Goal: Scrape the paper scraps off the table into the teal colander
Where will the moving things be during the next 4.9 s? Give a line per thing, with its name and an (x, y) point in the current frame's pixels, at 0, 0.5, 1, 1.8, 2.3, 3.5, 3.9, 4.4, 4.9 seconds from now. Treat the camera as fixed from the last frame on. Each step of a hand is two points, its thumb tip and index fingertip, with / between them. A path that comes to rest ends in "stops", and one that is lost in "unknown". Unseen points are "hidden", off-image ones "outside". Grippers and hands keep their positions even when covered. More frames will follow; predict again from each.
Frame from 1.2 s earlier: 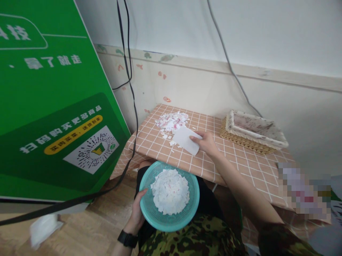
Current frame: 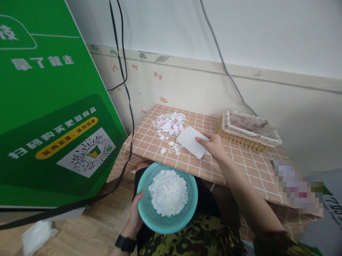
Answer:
white plastic scraper: (192, 142) (193, 149) (193, 150) (192, 150) (191, 149) (192, 141) (192, 144) (191, 142) (196, 135)
right hand: (197, 139)/(195, 137) (199, 145)/(198, 142) (199, 147)/(196, 143) (198, 147)/(194, 143) (197, 146)/(193, 142) (197, 138)/(194, 136) (197, 140)/(192, 139) (195, 138)/(191, 137) (200, 131)/(197, 129)

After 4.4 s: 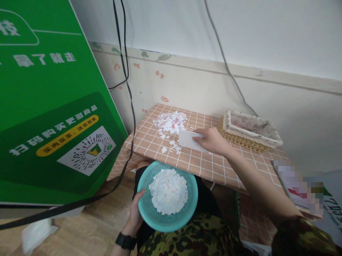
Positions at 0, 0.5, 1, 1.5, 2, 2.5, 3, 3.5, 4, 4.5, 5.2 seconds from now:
teal colander: (168, 196) (167, 196) (167, 196) (167, 196) (167, 195) (168, 198) (169, 199) (169, 200) (168, 200) (164, 198) (158, 193)
white plastic scraper: (192, 141) (198, 134) (209, 138) (190, 148) (185, 148) (181, 144) (185, 143) (187, 142) (192, 151) (184, 147) (188, 141)
left hand: (146, 190)/(149, 190) (146, 190)/(149, 189) (146, 191)/(149, 189) (145, 192)/(148, 190) (144, 190)/(147, 186) (144, 188)/(148, 186) (145, 188)/(148, 187) (146, 188)/(149, 187) (145, 188)/(148, 187) (140, 187)/(144, 185) (134, 184)/(137, 182)
right hand: (196, 137)/(192, 136) (202, 130)/(199, 128) (214, 136)/(211, 133) (198, 153)/(195, 147) (195, 153)/(190, 149) (191, 147)/(185, 144) (193, 143)/(189, 141) (193, 140)/(190, 139) (197, 146)/(195, 145) (189, 146)/(186, 144) (193, 139)/(191, 135)

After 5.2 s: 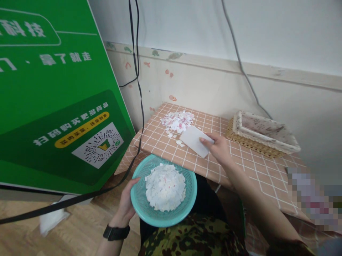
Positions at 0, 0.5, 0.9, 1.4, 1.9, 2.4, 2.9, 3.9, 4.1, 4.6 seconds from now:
white plastic scraper: (196, 141) (192, 142) (197, 142) (187, 135) (185, 133) (184, 133) (184, 132) (180, 134) (179, 132) (178, 136)
right hand: (201, 140)/(199, 136) (197, 139)/(195, 137) (202, 139)/(200, 136) (192, 132)/(191, 130) (190, 129)/(188, 128) (187, 129)/(185, 129) (187, 129)/(185, 127) (183, 131)/(181, 129) (182, 130)/(180, 128) (181, 133)/(178, 131)

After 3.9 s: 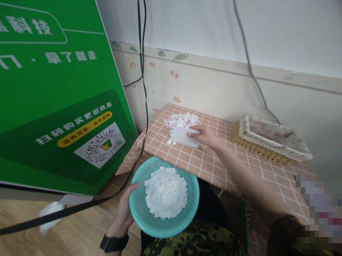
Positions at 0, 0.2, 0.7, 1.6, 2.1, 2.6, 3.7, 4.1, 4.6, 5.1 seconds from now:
white plastic scraper: (185, 137) (184, 135) (183, 140) (184, 139) (184, 137) (184, 139) (184, 147) (182, 148) (181, 148) (186, 152)
right hand: (189, 134)/(187, 132) (188, 133)/(186, 131) (187, 136)/(184, 134) (188, 134)/(186, 133) (188, 134)/(186, 132) (189, 136)/(186, 135) (192, 150)/(188, 146) (192, 151)/(188, 148) (192, 150)/(186, 148) (196, 152)/(188, 151)

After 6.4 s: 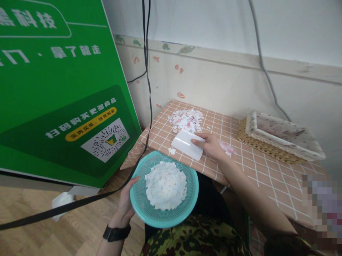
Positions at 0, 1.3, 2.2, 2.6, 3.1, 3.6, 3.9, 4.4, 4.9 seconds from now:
white plastic scraper: (188, 144) (201, 140) (179, 154) (191, 127) (183, 126) (181, 123) (182, 126) (182, 123) (184, 127)
left hand: (141, 180)/(143, 179) (140, 177)/(143, 177) (139, 173)/(144, 172) stops
right hand: (193, 141)/(190, 139) (207, 137)/(206, 135) (186, 149)/(182, 151) (196, 126)/(194, 124) (192, 129)/(188, 127) (190, 127)/(186, 125) (191, 130)/(186, 127) (191, 126)/(186, 123) (192, 129)/(185, 127)

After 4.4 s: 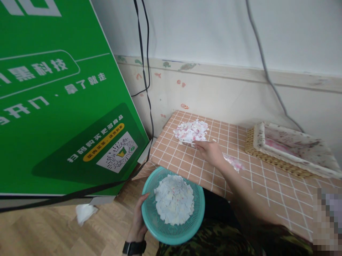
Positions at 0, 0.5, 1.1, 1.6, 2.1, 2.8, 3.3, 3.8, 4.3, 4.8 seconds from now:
teal colander: (173, 206) (173, 206) (173, 206) (173, 206) (173, 206) (173, 205) (174, 205) (173, 206) (174, 208) (180, 213)
white plastic scraper: (188, 142) (190, 148) (184, 142) (184, 138) (188, 142) (192, 167) (187, 168) (187, 157) (184, 155) (228, 162)
left hand: (151, 195)/(154, 195) (151, 195)/(154, 194) (150, 195)/(154, 194) (151, 195)/(155, 194) (150, 195)/(154, 194) (151, 195)/(155, 194) (151, 195)/(155, 195) (150, 196)/(153, 195) (153, 198)/(157, 195) (159, 198)/(162, 196)
right hand: (196, 146)/(192, 142) (198, 149)/(191, 147) (192, 140)/(189, 141) (192, 138)/(188, 138) (197, 141)/(193, 141) (205, 171)/(197, 167) (199, 175)/(191, 168) (199, 167)/(189, 159) (190, 169)/(182, 159) (232, 169)/(228, 159)

